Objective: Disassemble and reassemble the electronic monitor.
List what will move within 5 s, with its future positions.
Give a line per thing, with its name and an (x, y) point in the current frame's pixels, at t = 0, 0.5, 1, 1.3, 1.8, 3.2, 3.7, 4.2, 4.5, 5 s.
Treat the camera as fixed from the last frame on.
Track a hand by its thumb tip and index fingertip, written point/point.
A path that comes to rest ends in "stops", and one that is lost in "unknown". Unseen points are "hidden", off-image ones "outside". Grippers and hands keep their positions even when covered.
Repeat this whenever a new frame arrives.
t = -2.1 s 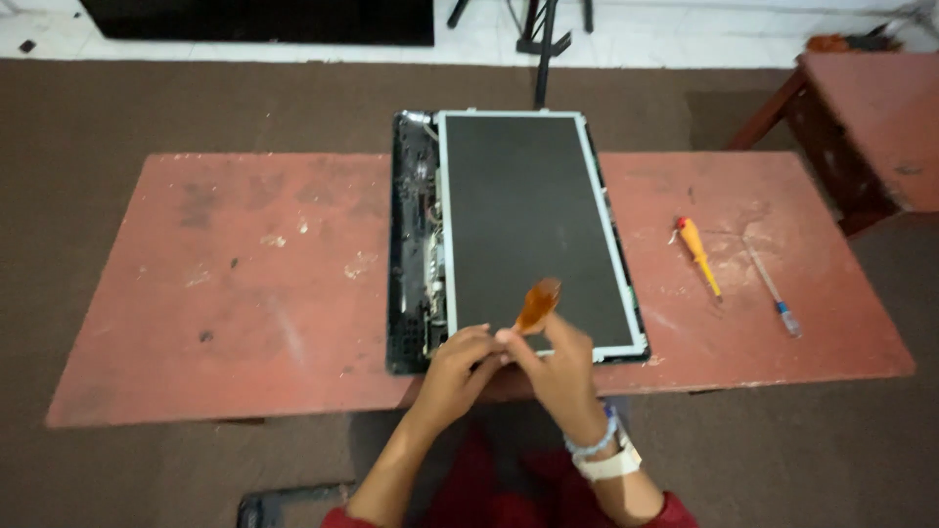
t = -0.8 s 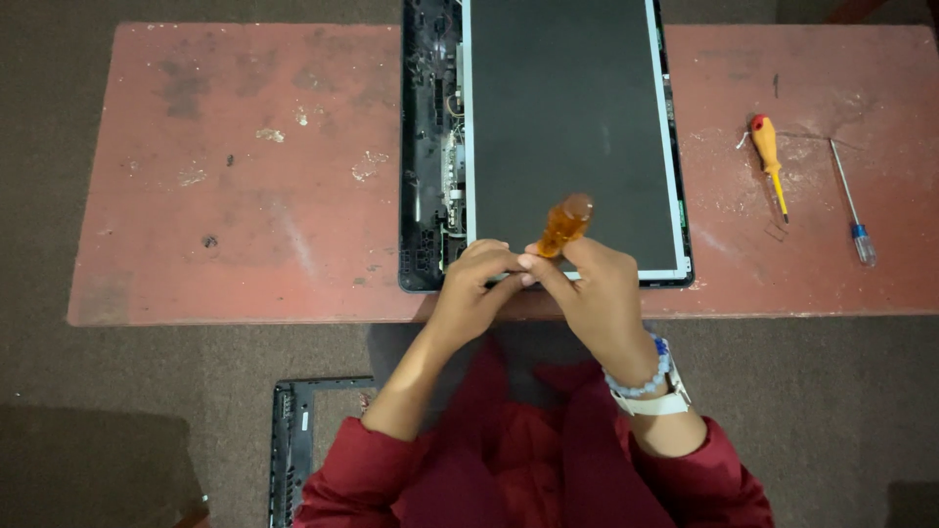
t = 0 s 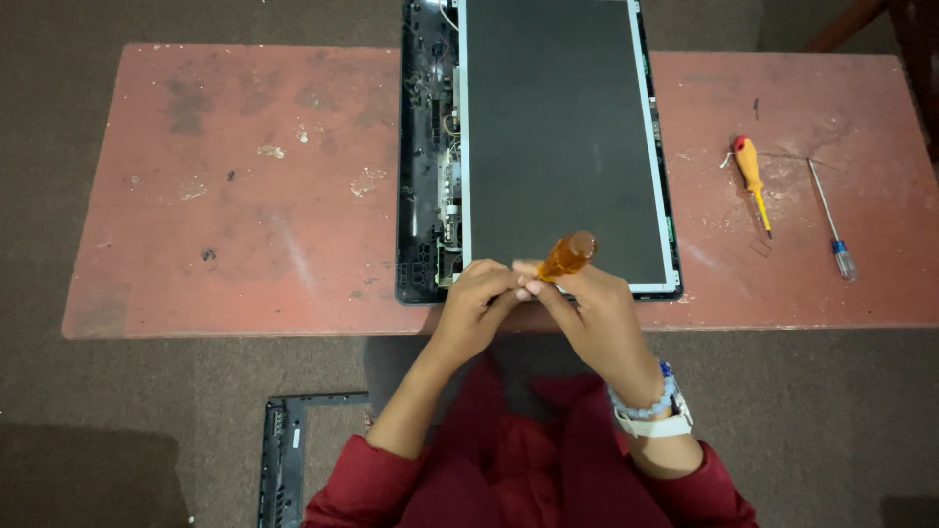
opened monitor with LCD panel: (537, 144) (537, 144) (537, 144) (537, 144) (537, 144) (590, 134) (598, 118) (556, 128) stops
long screwdriver with translucent orange handle: (547, 273) (542, 274) (620, 206) (606, 217) (611, 214) (841, 282) (802, 222) (779, 223) (778, 227) (810, 235)
left hand: (527, 289)/(528, 291) (528, 292)/(531, 290) (398, 324)/(364, 285) (394, 326)/(360, 289) (401, 324)/(369, 285) (468, 260)/(486, 224) (428, 216)/(416, 190) (282, 175)/(280, 169) (275, 160)/(270, 153) (267, 162)/(277, 166)
right hand: (524, 283)/(519, 274) (520, 283)/(521, 280) (593, 221)/(588, 229) (579, 230)/(574, 234) (583, 228)/(576, 233) (823, 288)/(804, 299) (794, 235)/(790, 245) (764, 248)/(760, 257) (766, 246)/(758, 253) (800, 238)/(784, 250)

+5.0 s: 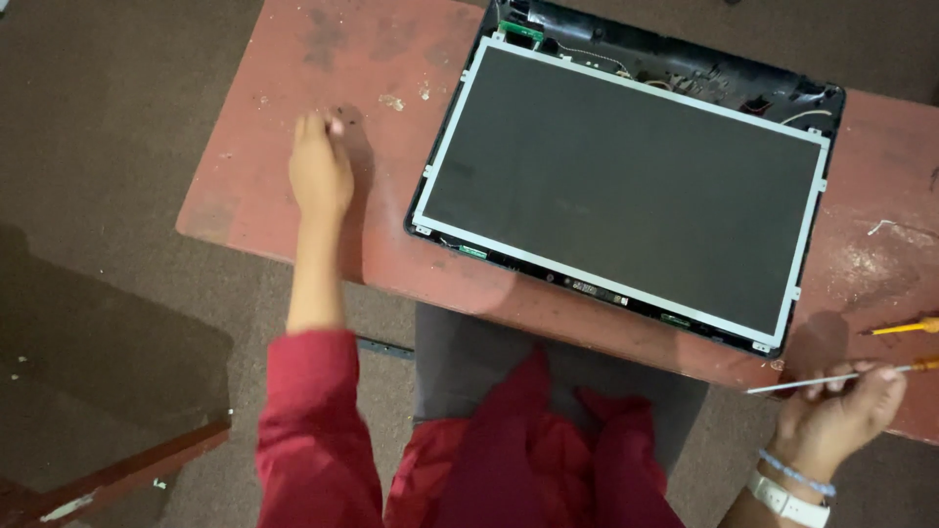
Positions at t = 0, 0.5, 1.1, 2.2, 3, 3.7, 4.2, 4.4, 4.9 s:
long screwdriver with translucent orange handle: (902, 368) (897, 505) (891, 506) outside outside outside outside outside outside
tiny dark screw: hidden (586, 352) (613, 369) hidden hidden hidden hidden hidden hidden
left hand: (329, 132)/(339, 137) (578, 336)/(577, 348) (616, 365)/(609, 360) (810, 339)/(794, 330) (796, 286)/(790, 289) (806, 284)/(793, 289) (831, 298)/(821, 295) (832, 299)/(825, 288) (825, 290)/(819, 288)
right hand: (888, 368)/(863, 374) (830, 472)/(820, 448) (820, 469)/(800, 451) (903, 379)/(915, 400) (910, 254)/(913, 274) (915, 258)/(914, 269) (922, 275)/(923, 264) (896, 258)/(905, 257) (896, 253)/(904, 265)

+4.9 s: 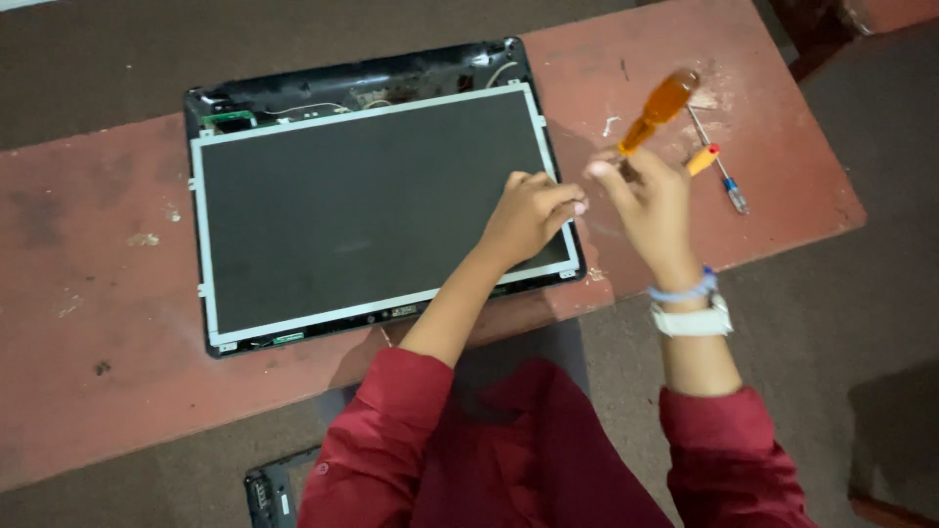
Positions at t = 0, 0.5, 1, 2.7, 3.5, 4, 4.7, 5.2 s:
long screwdriver with translucent orange handle: (624, 150) (619, 165) (611, 165) (714, 264) (656, 355) (659, 359) (654, 359) (665, 348)
left hand: (581, 208)/(578, 208) (584, 211)/(579, 213) (583, 213)/(571, 218) (145, 297)/(197, 303) (388, 325)/(415, 337) (392, 323)/(418, 334) (395, 323)/(417, 335) (404, 326)/(424, 338)
right hand: (586, 164)/(596, 169) (584, 174)/(600, 187) (580, 171)/(598, 171) (678, 251)/(655, 247) (598, 353)/(581, 330) (604, 356)/(583, 336) (602, 357)/(582, 339) (616, 351)/(590, 333)

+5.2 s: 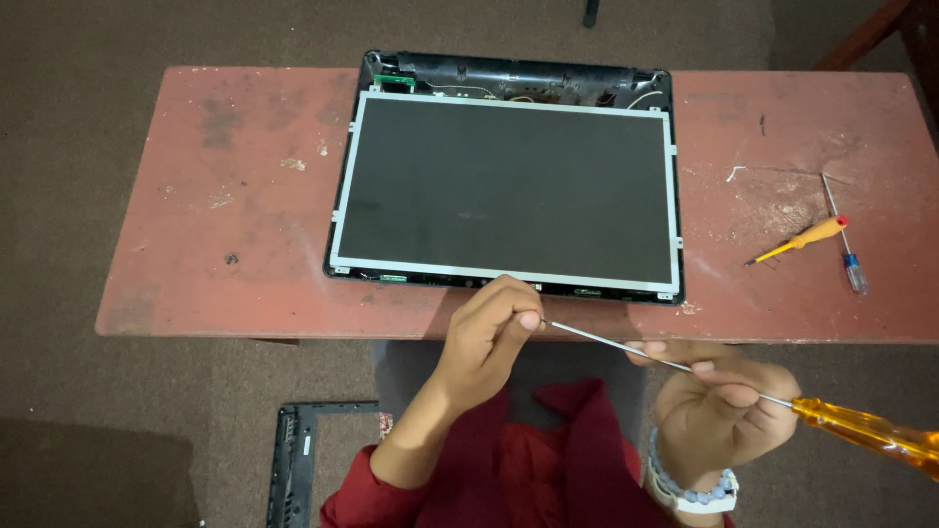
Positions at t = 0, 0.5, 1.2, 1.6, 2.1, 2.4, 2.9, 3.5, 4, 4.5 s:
long screwdriver with translucent orange handle: (795, 406) (789, 389) (811, 285) (759, 270) (755, 273) (753, 274) (754, 289) (735, 277) (723, 279) (736, 285)
tiny dark screw: (546, 321) (552, 329) (696, 309) hidden hidden hidden hidden hidden hidden hidden
left hand: (532, 312)/(538, 330) (543, 319)/(548, 331) (670, 314)/(675, 311) (676, 314)/(675, 310) (670, 314)/(668, 313) (670, 314)/(666, 313) (666, 318)/(662, 315) (672, 319)/(669, 310) (680, 320)/(671, 308) (673, 315)/(675, 312)
right hand: (744, 394)/(704, 373) (729, 375)/(698, 369) (746, 281)/(744, 295) (722, 276)/(721, 290) (713, 278)/(711, 291) (711, 280)/(709, 291) (718, 297)/(716, 279) (702, 289)/(713, 286) (698, 289)/(713, 281) (705, 297)/(713, 272)

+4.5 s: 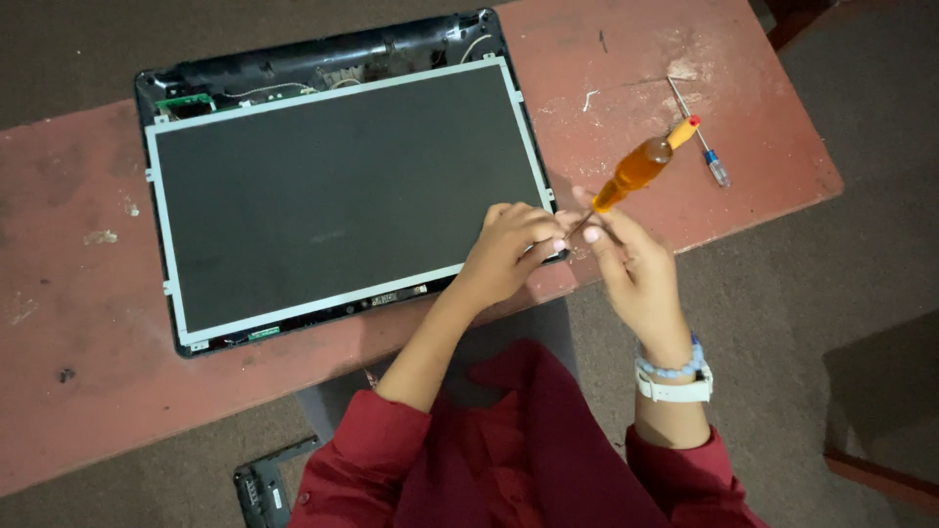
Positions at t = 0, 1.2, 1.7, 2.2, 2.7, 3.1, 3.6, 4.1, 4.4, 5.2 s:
long screwdriver with translucent orange handle: (600, 207) (662, 227) (668, 241) (674, 256) (571, 399) (550, 468) (569, 447) (540, 470) (509, 464) (359, 311)
left hand: (563, 249)/(566, 244) (224, 296)/(182, 297) (68, 284)/(75, 282) (84, 270)/(80, 281) (315, 382)/(343, 377) (339, 361)/(361, 386) (345, 376)/(366, 393) (345, 377)/(364, 380) (326, 372)/(342, 374) (270, 342)/(236, 313)
right hand: (577, 227)/(577, 201) (616, 224)/(624, 231) unknown

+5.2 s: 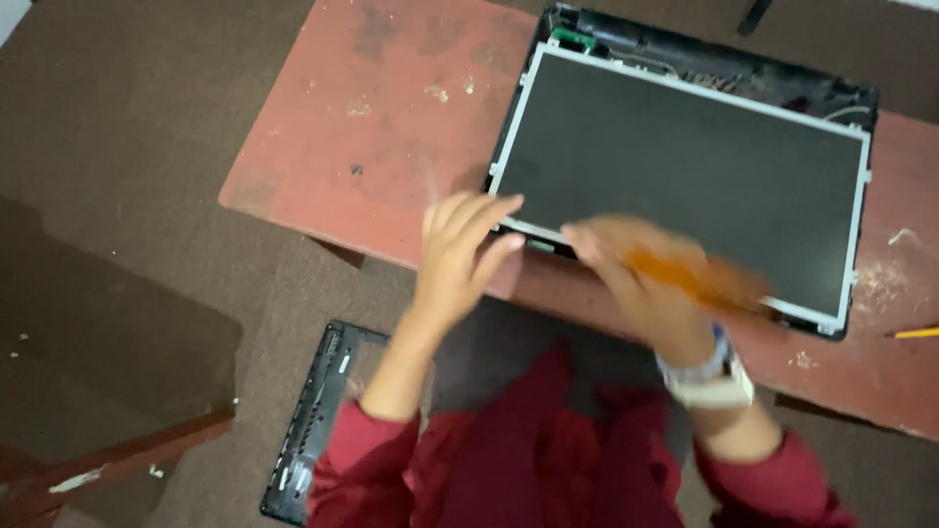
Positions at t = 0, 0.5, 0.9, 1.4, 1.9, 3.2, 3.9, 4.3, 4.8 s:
opened monitor with LCD panel: (687, 169) (687, 169) (687, 169) (687, 169) (687, 169) (687, 169) (687, 169) (702, 164) (792, 246)
long screwdriver with translucent orange handle: (638, 261) (522, 169) (523, 167) (524, 168) (516, 173) (515, 170) (850, 237) (938, 383) outside
left hand: (522, 238)/(521, 199) (504, 210)/(507, 207) (508, 210)/(510, 211) (505, 214)/(511, 216) (504, 216)/(507, 213) (508, 218)/(506, 201) (648, 249)/(646, 235) (825, 329)/(822, 256) (608, 433)/(606, 357)
right hand: (560, 246)/(567, 240) (506, 180)/(519, 190) (508, 181)/(517, 187) (509, 189)/(508, 188) (504, 189)/(504, 193) (503, 185)/(509, 183) (824, 254)/(810, 264) (921, 399)/(912, 413) outside

